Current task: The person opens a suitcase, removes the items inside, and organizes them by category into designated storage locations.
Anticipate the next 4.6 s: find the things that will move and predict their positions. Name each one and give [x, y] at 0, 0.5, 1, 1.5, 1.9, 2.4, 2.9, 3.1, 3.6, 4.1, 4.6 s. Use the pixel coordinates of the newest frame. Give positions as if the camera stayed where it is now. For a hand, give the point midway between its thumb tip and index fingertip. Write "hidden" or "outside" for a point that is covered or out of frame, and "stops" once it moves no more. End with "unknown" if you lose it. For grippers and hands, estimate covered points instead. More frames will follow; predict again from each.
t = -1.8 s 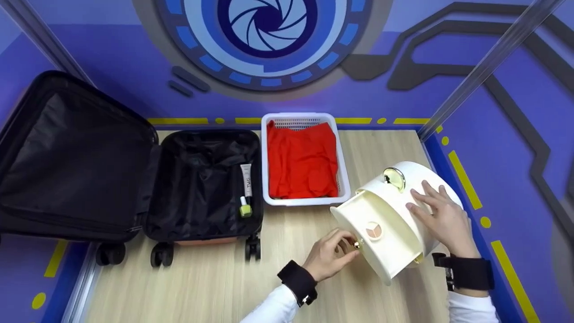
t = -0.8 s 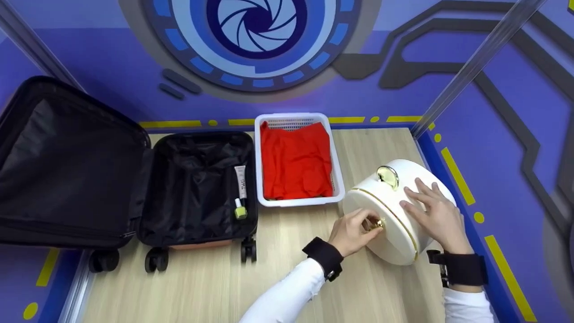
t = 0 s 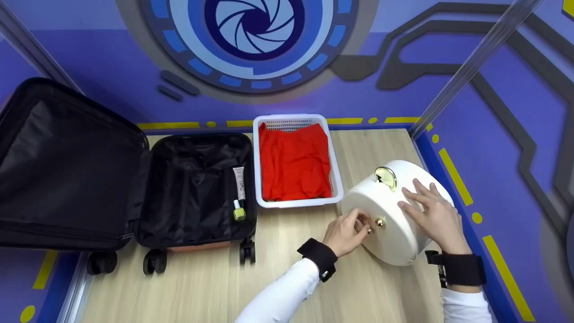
rectangular middle drawer with gold knob: [370, 231] [369, 230] [373, 232] [366, 238] [362, 243] stops
yellow-green nail polish bottle: [239, 212] [239, 212] [239, 212] [239, 212] [239, 212] [239, 212] [239, 212] [239, 212] [239, 212] [240, 212] [237, 194]
left hand: [371, 226] [372, 235] [369, 237] [354, 248] [344, 259] [343, 257] [288, 198] [265, 186] [250, 190] [244, 215] [244, 197]

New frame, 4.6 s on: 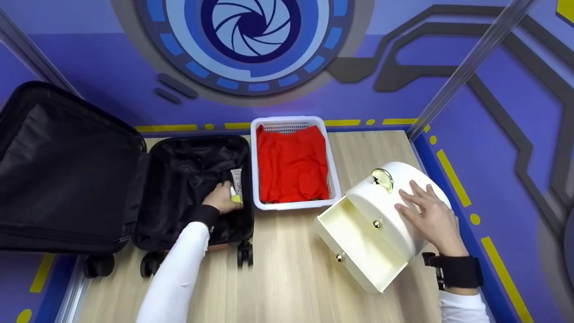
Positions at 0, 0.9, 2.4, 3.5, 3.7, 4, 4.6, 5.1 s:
rectangular middle drawer with gold knob: [360, 245] [360, 245] [360, 245] [360, 245] [360, 245] [359, 244] [368, 235] [367, 231]
yellow-green nail polish bottle: [235, 196] [290, 192] hidden [347, 242] [347, 242] [347, 242] hidden hidden
left hand: [242, 199] [304, 193] [360, 248] [330, 257] [338, 262] [342, 258] [359, 240] [366, 236]

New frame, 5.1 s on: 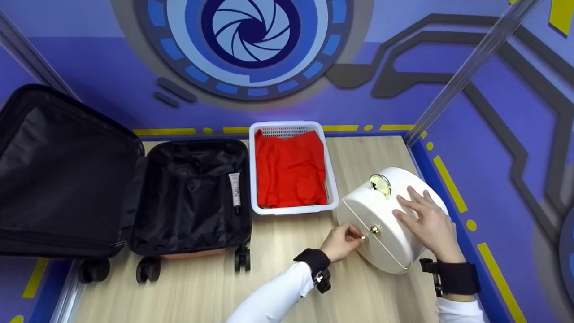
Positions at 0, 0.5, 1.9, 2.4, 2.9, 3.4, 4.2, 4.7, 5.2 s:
curved bottom drawer with gold knob: hidden [356, 244] [358, 247] [355, 250] [350, 255] stops
left hand: [364, 242] [350, 239] [355, 250] [349, 256] [331, 266] [323, 271] [268, 191] [245, 182] [241, 194]

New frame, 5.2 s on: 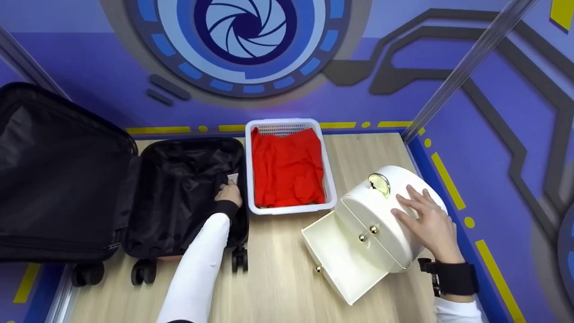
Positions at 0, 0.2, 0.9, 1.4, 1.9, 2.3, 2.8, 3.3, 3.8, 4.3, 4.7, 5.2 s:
curved bottom drawer with gold knob: [345, 257] [345, 257] [345, 257] [345, 257] [345, 257] [345, 257] [345, 257] [345, 257] [345, 258] [346, 257] [349, 254] [356, 247]
pale cosmetic tube with black cap: [233, 184] [234, 182] [263, 168] [327, 229] [336, 252] [332, 262] stops
left hand: [238, 193] [236, 190] [270, 174] [334, 238] [349, 263] [343, 269] [346, 256] [313, 259] [321, 272] [321, 269] [332, 262] [347, 252]

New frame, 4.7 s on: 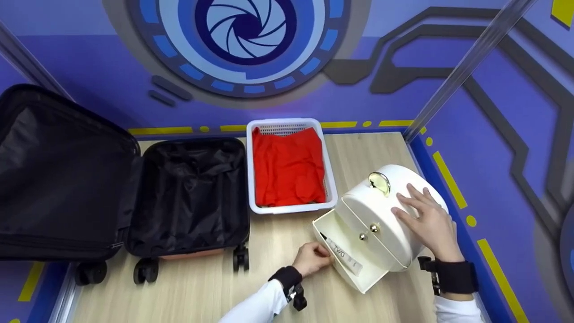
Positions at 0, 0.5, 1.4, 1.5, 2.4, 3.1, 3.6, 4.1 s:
white round cosmetic organizer: [391, 215] [391, 215] [391, 215] [391, 215] [391, 215] [390, 188] [372, 148] [369, 137]
curved bottom drawer with gold knob: [350, 252] [356, 246] [356, 241] [356, 241] [348, 234] stops
left hand: [333, 261] [348, 251] [358, 245] [356, 245] [251, 235] [249, 241] stops
right hand: [398, 205] [398, 206] [398, 207] [399, 207] [366, 221] [372, 194] [362, 151] [363, 141]

